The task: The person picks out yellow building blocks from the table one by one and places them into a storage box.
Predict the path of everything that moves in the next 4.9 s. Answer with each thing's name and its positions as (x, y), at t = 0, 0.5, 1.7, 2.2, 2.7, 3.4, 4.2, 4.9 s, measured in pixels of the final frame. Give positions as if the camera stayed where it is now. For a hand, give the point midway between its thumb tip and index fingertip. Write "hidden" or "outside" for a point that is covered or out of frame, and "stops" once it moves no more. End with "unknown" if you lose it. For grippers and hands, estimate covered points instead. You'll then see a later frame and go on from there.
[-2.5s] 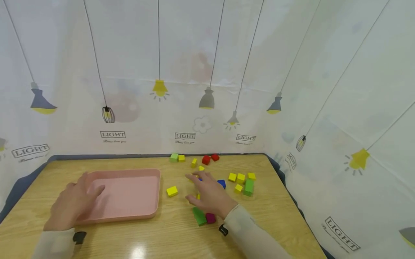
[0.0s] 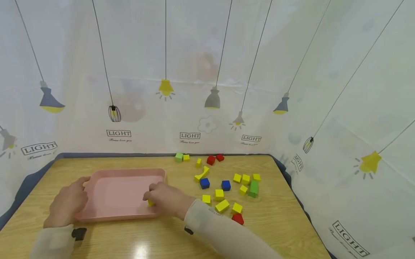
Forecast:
yellow arch block: (203, 174) (203, 174) (203, 174) (203, 174) (201, 176) (200, 174) (179, 176) (145, 194)
right hand: (152, 201) (153, 204) (187, 173) (200, 170) (200, 171) (200, 170) (179, 171) (148, 188)

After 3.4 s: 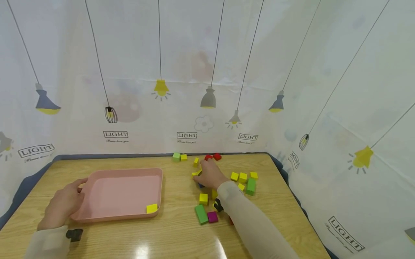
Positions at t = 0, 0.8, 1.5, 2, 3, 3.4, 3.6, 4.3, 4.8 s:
yellow arch block: (197, 173) (175, 175) (142, 194) (133, 203) (130, 210) stops
right hand: (197, 170) (176, 171) (145, 188) (139, 201) (143, 195) (156, 189) (167, 187) (193, 193) (199, 195)

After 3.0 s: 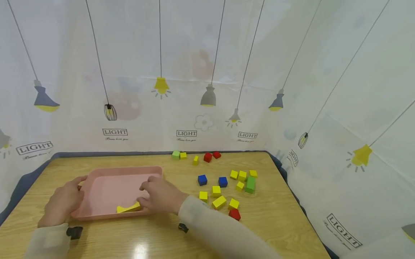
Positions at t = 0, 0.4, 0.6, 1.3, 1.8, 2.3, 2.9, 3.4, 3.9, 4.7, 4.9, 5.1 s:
yellow cube: (204, 196) (204, 196) (204, 196) (204, 196) (204, 196) (203, 195) (204, 195) (202, 193) (191, 190) (165, 187) (156, 189) (152, 191)
right hand: (143, 193) (156, 187) (167, 185) (193, 191) (199, 193) (199, 193) (201, 193) (199, 190) (190, 188) (164, 185) (157, 187) (152, 189)

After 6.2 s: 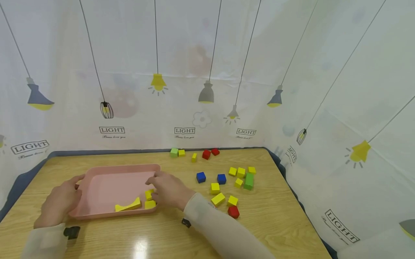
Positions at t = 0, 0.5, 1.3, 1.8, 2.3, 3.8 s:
yellow cube: (215, 188) (215, 188) (215, 188) (214, 187) (214, 188) (198, 181)
right hand: (153, 188) (178, 181) (209, 184) (210, 185) (210, 186) (194, 179)

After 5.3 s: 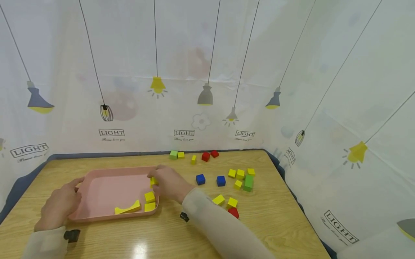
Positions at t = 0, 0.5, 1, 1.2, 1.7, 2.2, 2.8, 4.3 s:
yellow cube: (154, 181) (152, 185) (151, 187) (141, 189) stops
small yellow cube: (181, 155) (181, 155) (181, 155) (181, 155) (181, 155) (181, 155) hidden (182, 170)
right hand: (154, 180) (153, 183) (153, 184) (153, 184) (159, 181) (172, 168) (178, 161) (184, 169)

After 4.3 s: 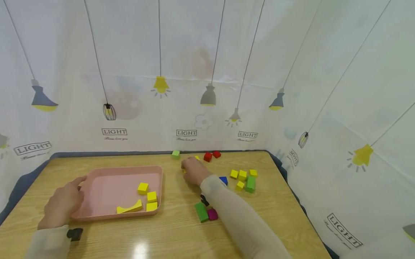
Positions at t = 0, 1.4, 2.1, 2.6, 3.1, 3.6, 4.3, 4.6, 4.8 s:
small yellow cube: (184, 170) (156, 179) (152, 185) stops
right hand: (185, 170) (155, 180) (152, 184) (156, 182) (169, 169) (190, 161) (195, 162) stops

